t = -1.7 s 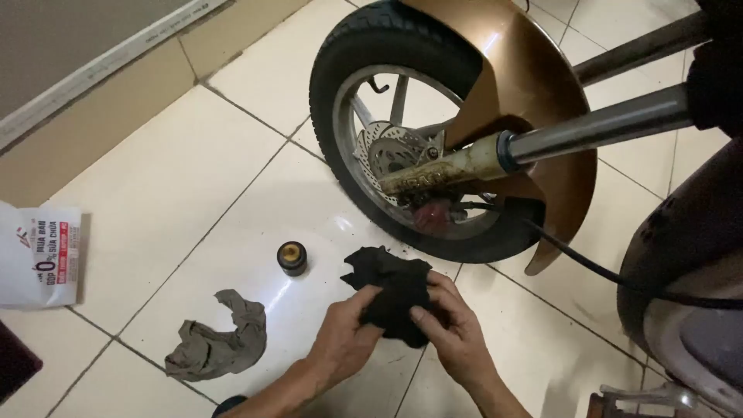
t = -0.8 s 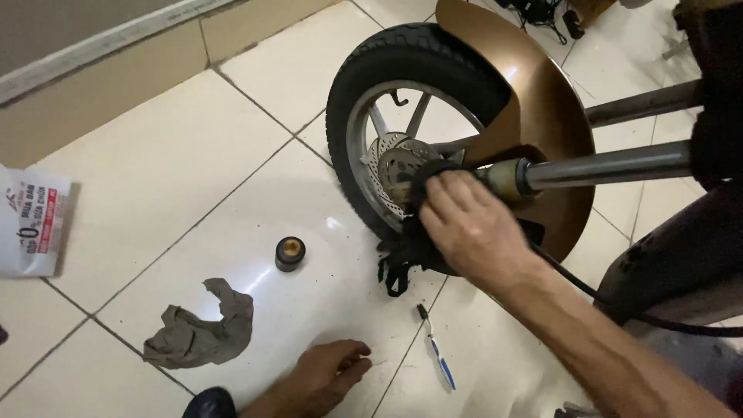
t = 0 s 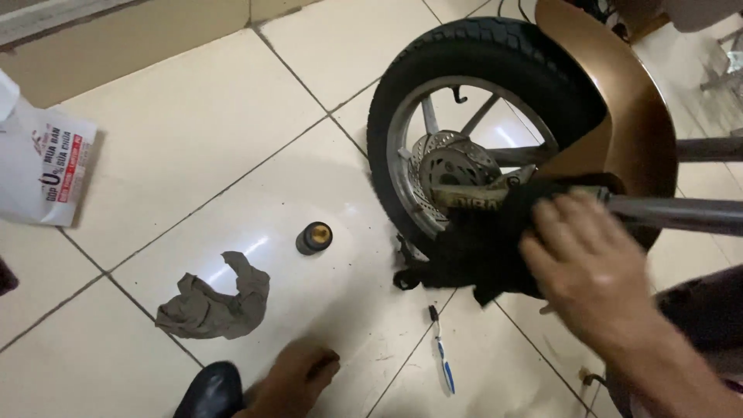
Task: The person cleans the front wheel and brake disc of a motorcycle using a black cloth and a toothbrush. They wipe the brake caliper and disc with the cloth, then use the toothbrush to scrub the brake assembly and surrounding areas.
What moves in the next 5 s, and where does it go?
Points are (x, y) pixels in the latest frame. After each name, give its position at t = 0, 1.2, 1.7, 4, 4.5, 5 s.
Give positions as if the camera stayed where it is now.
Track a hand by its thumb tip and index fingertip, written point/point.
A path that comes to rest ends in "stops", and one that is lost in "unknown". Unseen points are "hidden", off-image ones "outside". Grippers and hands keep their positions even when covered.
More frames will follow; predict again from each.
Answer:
black cloth: (488, 242) (436, 246) (429, 247) hidden hidden (431, 252)
left hand: (338, 365)/(333, 364) (337, 372)/(339, 371) (332, 369)/(336, 368) (330, 384)/(336, 377) (332, 384)/(337, 373) (338, 382)/(344, 374)
right hand: (539, 246)/(527, 235) (451, 204)/(441, 185) (457, 193)/(448, 205) unknown

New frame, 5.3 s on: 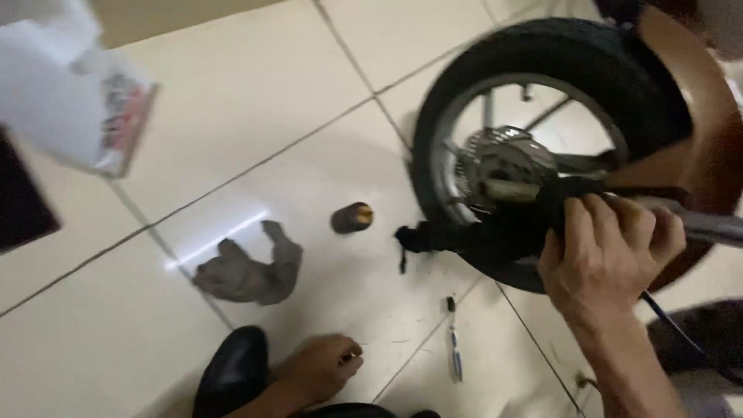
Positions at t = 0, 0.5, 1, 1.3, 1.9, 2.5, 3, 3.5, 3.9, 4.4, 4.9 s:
black cloth: (517, 230) (516, 245) (509, 245) (516, 253) (507, 307) (517, 288) (517, 286) (511, 280) (512, 284) (511, 298) (517, 297)
left hand: (361, 359)/(360, 357) (369, 362)/(367, 359) (368, 360)/(366, 358) (412, 319)/(414, 305) (485, 293)/(475, 272) (562, 211)/(554, 201) (555, 213)/(541, 206) (553, 207)/(537, 199) (551, 206)/(537, 201) (555, 224)/(544, 215) (565, 216)/(556, 208)
right hand: (565, 223)/(575, 210) (556, 213)/(560, 198) (539, 205)/(554, 206) (531, 265)/(549, 239) (559, 311)/(555, 276) (544, 280)/(530, 265) (538, 279)/(524, 265) (535, 279)/(522, 267) (540, 281)/(528, 267) stops

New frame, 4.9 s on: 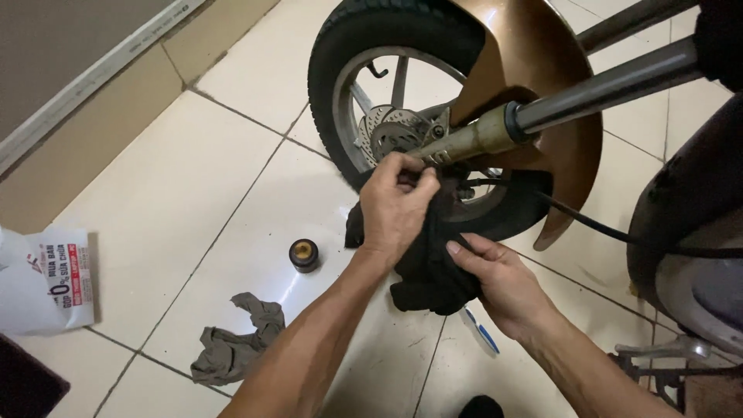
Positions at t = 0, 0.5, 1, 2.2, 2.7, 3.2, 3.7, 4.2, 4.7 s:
black cloth: (432, 267) (434, 259) (427, 261) (445, 255) (447, 256) (436, 207) (421, 215) (427, 225) (413, 231)
left hand: (431, 170)/(421, 167) (467, 154)/(456, 154) (466, 151)/(447, 165) (457, 162)/(432, 160) (448, 172)/(435, 170) (423, 222)/(422, 215) (423, 238)/(420, 228) (421, 310)/(425, 306) (414, 309)/(420, 308)
right hand: (446, 247)/(434, 236) (457, 241)/(446, 228) (446, 245)/(432, 240) (462, 236)/(445, 227) (478, 227)/(460, 214) (444, 226)/(473, 183) (439, 237)/(455, 188) (454, 226)/(444, 178) (435, 242)/(432, 189)

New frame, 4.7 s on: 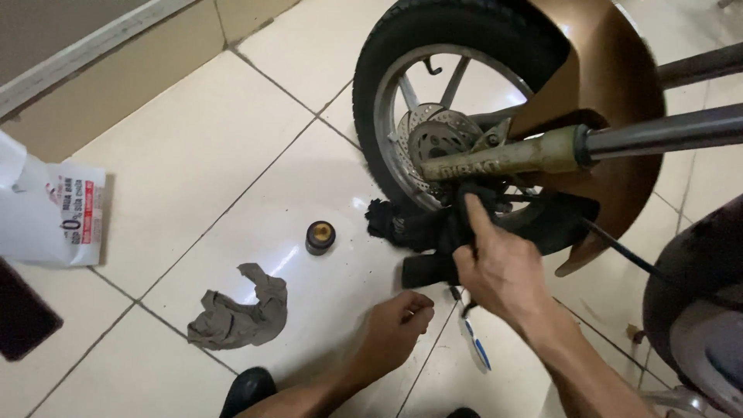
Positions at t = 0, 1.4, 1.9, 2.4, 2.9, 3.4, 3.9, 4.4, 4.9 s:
black cloth: (443, 232) (448, 247) (446, 226) (438, 227) (440, 223) (430, 225) (431, 218) (431, 221) (420, 253)
left hand: (429, 310)/(434, 310) (418, 234)/(404, 227) (437, 197)/(433, 192) (440, 190)/(429, 187) (436, 186)/(425, 192) (440, 186)/(422, 195) (435, 188)/(409, 193) (424, 190)/(415, 192) (404, 216)/(405, 216)
right hand: (466, 248)/(471, 194) (472, 235)/(471, 223) (466, 257)/(458, 212) (451, 249)/(455, 192) (450, 245)/(458, 192) (425, 241)/(452, 193) (435, 246)/(453, 197) (442, 242)/(456, 195) (438, 276)/(449, 222)

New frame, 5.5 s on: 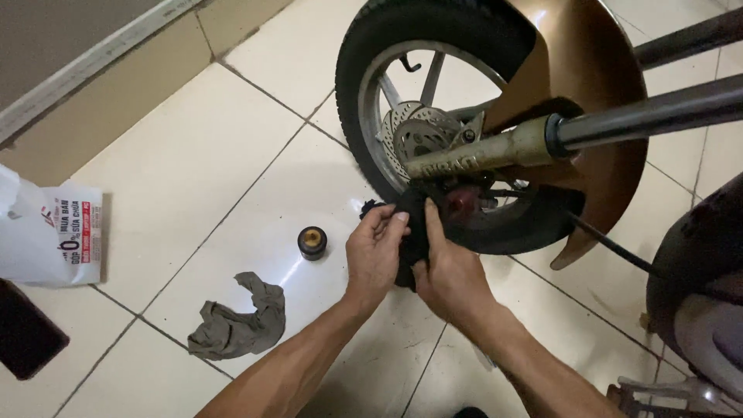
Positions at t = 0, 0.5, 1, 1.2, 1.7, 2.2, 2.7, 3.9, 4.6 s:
black cloth: (414, 230) (426, 225) (451, 199) (454, 198) (463, 196) (459, 199) (450, 221) (445, 211) (451, 266)
left hand: (403, 214)/(403, 211) (414, 213)/(415, 207) (440, 212)/(442, 180) (441, 212)/(443, 179) (455, 219)/(459, 181) (454, 217)/(454, 179) (474, 254)/(448, 217) (442, 211)/(442, 193) (445, 230)/(437, 230)
right hand: (424, 266)/(433, 201) (442, 248)/(450, 218) (455, 229)/(459, 192) (457, 225)/(458, 194) (473, 228)/(474, 200) (458, 239)/(468, 203) (466, 247)/(466, 223) (435, 286)/(456, 241) (457, 277)/(470, 243)

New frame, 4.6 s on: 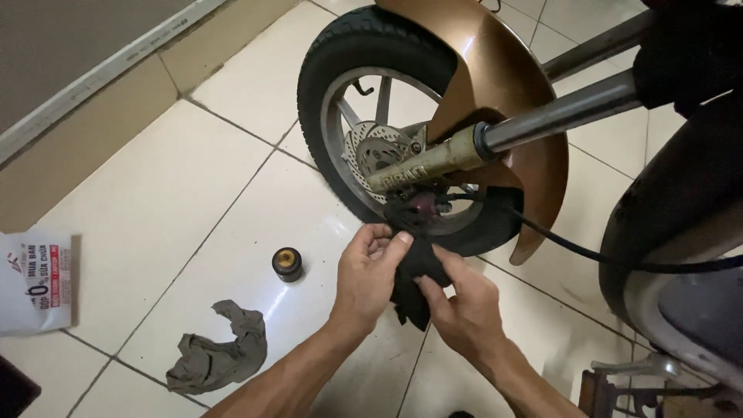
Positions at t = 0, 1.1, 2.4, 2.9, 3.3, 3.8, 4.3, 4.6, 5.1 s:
black cloth: (416, 269) (424, 209) (486, 218) (517, 209) (515, 205) (398, 236) (404, 221) (389, 233) (464, 273)
left hand: (405, 235)/(400, 237) (409, 342)/(404, 345) (415, 278)/(419, 278) (384, 344)/(382, 349) (368, 363)/(367, 364) (348, 391)/(344, 389) (341, 413)/(334, 412) (341, 408)/(336, 406) (376, 307)/(378, 284)
right hand: (423, 279)/(431, 245) (473, 182)/(429, 167) (564, 156)/(512, 129) (635, 155)/(632, 146) (575, 201)/(612, 155) (408, 188)/(390, 178) (425, 190)/(415, 180) (390, 186)/(373, 176) (507, 272)/(502, 221)

